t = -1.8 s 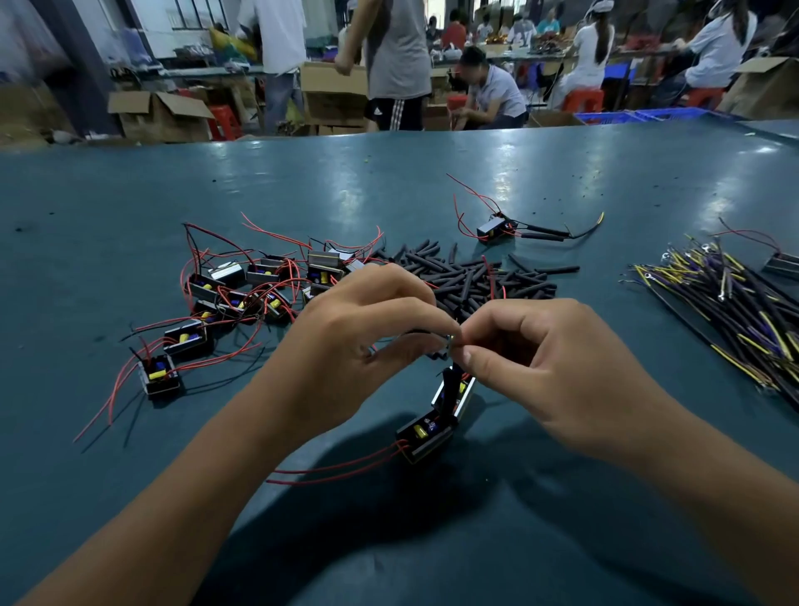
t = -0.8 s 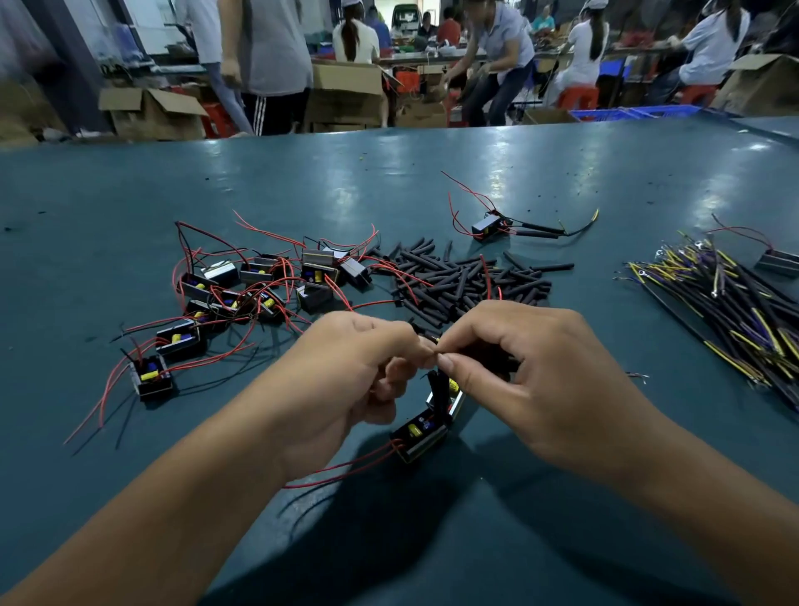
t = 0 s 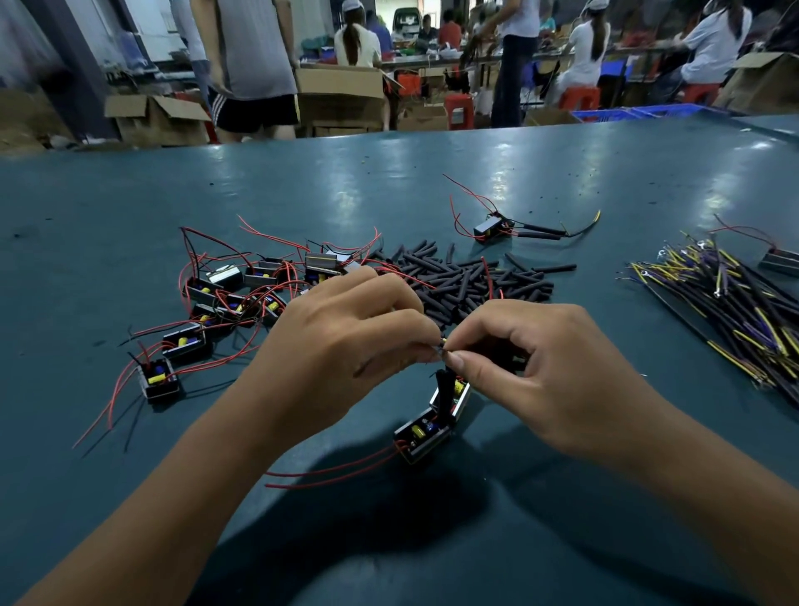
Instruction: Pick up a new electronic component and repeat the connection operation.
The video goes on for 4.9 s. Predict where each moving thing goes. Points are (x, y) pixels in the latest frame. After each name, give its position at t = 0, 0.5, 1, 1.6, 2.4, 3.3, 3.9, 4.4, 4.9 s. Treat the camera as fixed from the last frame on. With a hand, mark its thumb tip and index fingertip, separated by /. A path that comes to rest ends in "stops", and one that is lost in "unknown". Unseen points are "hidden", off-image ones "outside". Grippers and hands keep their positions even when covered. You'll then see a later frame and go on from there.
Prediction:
left hand: (431, 334)/(426, 332) (430, 353)/(428, 367) (434, 342)/(428, 332) (430, 355)/(433, 369) (437, 337)/(431, 335) (439, 357)/(435, 322) (436, 338)/(427, 330) (439, 333)/(432, 335) (476, 352)/(446, 361)
right hand: (451, 358)/(449, 363) (443, 361)/(443, 363) (453, 354)/(454, 361) (443, 362)/(443, 366) (450, 354)/(450, 361) (455, 354)/(456, 360) (452, 356)/(453, 362) (455, 356)/(453, 361) (469, 333)/(479, 347)

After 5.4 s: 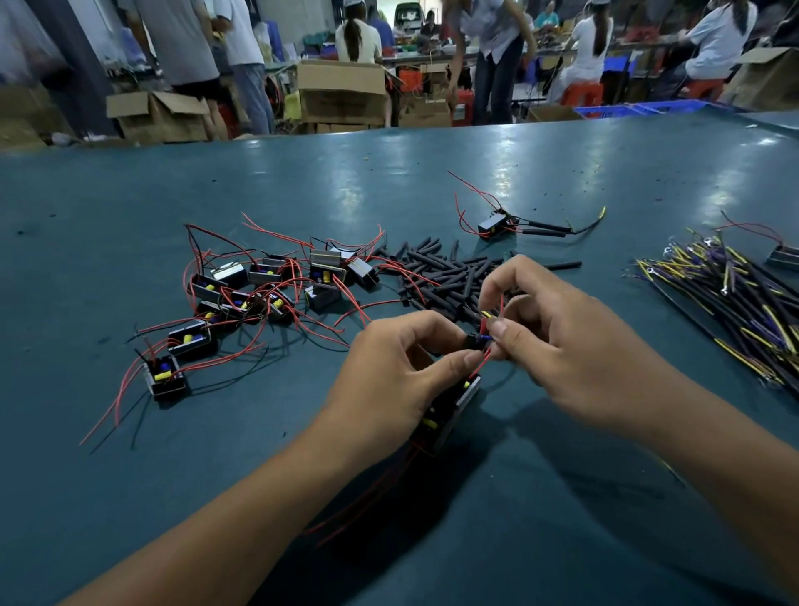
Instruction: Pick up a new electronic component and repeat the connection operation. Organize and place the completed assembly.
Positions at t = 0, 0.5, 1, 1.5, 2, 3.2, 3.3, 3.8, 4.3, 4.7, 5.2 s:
joined pair of black modules with red wires: (447, 410) (440, 390) (442, 398) (442, 399) (442, 398) (452, 394) (453, 395) (451, 399) (457, 403) (466, 393) (455, 402)
black cable with yellow and purple wires: (489, 322) (504, 336) (505, 336) (510, 339) (511, 343) (524, 340) (527, 333) (527, 326) (528, 326) (518, 312) (530, 324)
left hand: (485, 356)/(470, 355) (455, 349)/(453, 343) (451, 343)/(455, 344) (449, 351)/(443, 352) (445, 351)/(442, 355) (464, 358)/(449, 354) (465, 364)/(447, 353) (458, 348)/(461, 335) (472, 366)/(461, 350) (467, 352)/(468, 331) (469, 351)/(474, 338)
right hand: (487, 320)/(484, 312) (472, 346)/(455, 332) (472, 345)/(460, 327) (472, 349)/(471, 341) (468, 350)/(468, 347) (480, 341)/(472, 335) (488, 339)/(480, 320) (481, 330)/(481, 300) (489, 318)/(490, 304) (509, 302)/(497, 293) (489, 319)/(481, 313)

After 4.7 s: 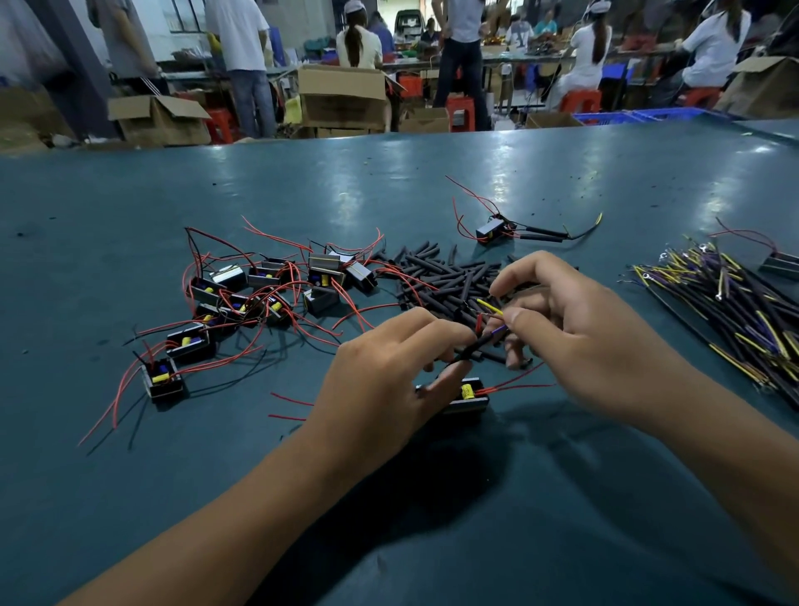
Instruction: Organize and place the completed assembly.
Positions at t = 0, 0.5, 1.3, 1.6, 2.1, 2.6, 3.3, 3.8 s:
joined pair of black modules with red wires: (463, 397) (451, 406) (438, 408) (431, 405) (426, 403) (427, 406) (425, 412) (425, 413)
black cable with yellow and purple wires: (514, 317) (526, 329) (517, 344) (522, 343) (522, 354) (516, 349) stops
left hand: (464, 356)/(465, 336) (466, 355)/(471, 342) (460, 354)/(459, 361) (455, 353)/(456, 355) (451, 345)/(451, 351) (454, 349)/(452, 353) (456, 357)/(454, 355) (452, 358)/(451, 357)
right hand: (505, 307)/(494, 298) (486, 324)/(478, 317) (476, 341)/(480, 342) (468, 346)/(472, 344) (472, 343)/(480, 350) (472, 346)/(471, 341) stops

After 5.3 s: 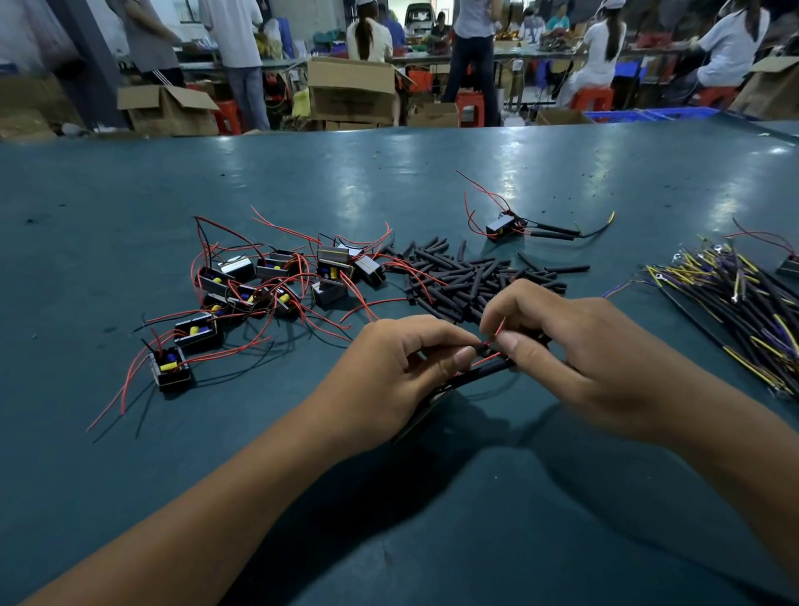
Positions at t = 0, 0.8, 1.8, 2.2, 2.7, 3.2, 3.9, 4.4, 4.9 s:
joined pair of black modules with red wires: (429, 402) (425, 403) (419, 418) (416, 421) (418, 418) (421, 419) (416, 411) (438, 359) (444, 351)
black cable with yellow and purple wires: (534, 340) (535, 341) (537, 341) (535, 345) (529, 341) (533, 338) (504, 345) stops
left hand: (472, 352)/(481, 349) (460, 357)/(471, 349) (463, 355)/(474, 360) (470, 362)/(468, 355) (468, 356)/(468, 350) (476, 348)/(481, 347) (462, 346)/(457, 340) (475, 350)/(478, 330) (487, 347)/(458, 335)
right hand: (498, 342)/(489, 337) (496, 334)/(482, 341) (492, 348)/(487, 325) (494, 341)/(487, 350) (495, 342)/(485, 343) (488, 334)/(491, 338) (510, 331)/(495, 291) (497, 331)/(491, 300) (490, 328)/(488, 312)

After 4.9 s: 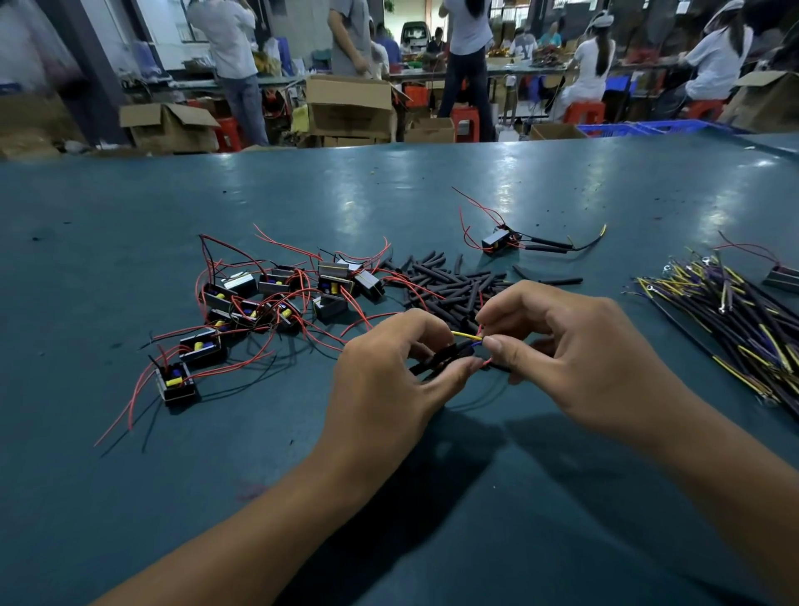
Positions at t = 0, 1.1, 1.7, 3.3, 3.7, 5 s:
joined pair of black modules with red wires: (439, 365) (423, 414) (448, 422) (492, 240) stops
black cable with yellow and purple wires: (499, 361) (470, 335) (530, 284) (567, 230) stops
black module with red wires: (333, 277) (333, 277) (333, 277) (333, 277) (334, 281) (393, 364)
left hand: (481, 360)/(453, 349) (465, 347)/(458, 345) (456, 339)/(462, 330) unknown
right hand: (484, 341)/(481, 326) (457, 331)/(454, 355) (483, 317)/(487, 335) (264, 379)/(300, 336) (363, 270)/(392, 268) (414, 381)/(417, 356)

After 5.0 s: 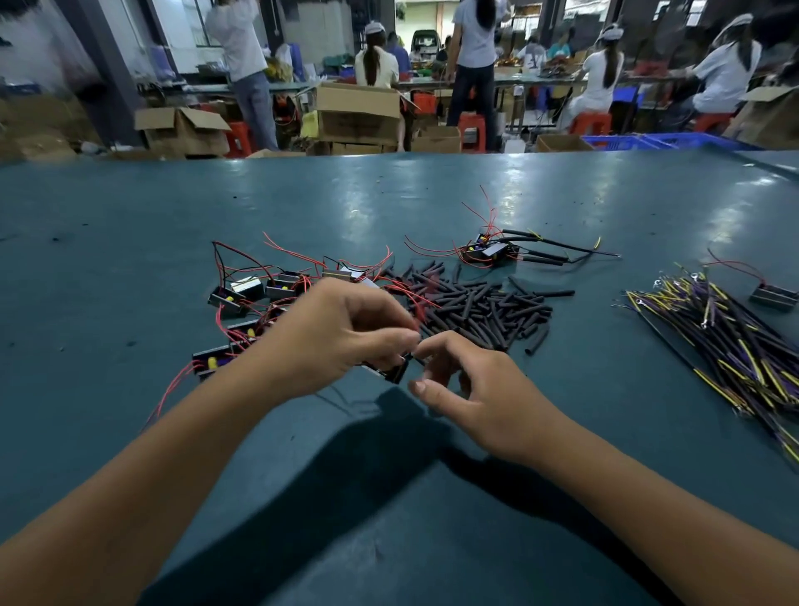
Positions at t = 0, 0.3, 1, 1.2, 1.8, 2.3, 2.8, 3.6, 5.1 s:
black module with red wires: (390, 366) (376, 382) (405, 366) (421, 346) (446, 339) (446, 345) (471, 303) (518, 383) (488, 427)
black module with red wires: (212, 362) (212, 362) (212, 362) (226, 377) (260, 411) (308, 409) (308, 409) (441, 447) (378, 436)
black module with red wires: (246, 332) (246, 332) (246, 332) (265, 342) (313, 367) (336, 378) (375, 361) (305, 368) (305, 368)
left hand: (416, 339)/(415, 333) (372, 365)/(382, 344) (393, 398)/(405, 348) (342, 377)/(356, 336) (316, 347)/(325, 337) (270, 280)/(283, 279) (375, 363)/(366, 341) (426, 448)/(395, 456) (436, 392)/(423, 386)
right hand: (409, 383)/(413, 360) (425, 366)/(431, 372) (403, 381)/(407, 356) (422, 356)/(427, 344) (450, 337)/(451, 335) (450, 345)/(452, 344) (478, 305)/(480, 296) (525, 395)/(524, 375) (490, 413)/(481, 388)

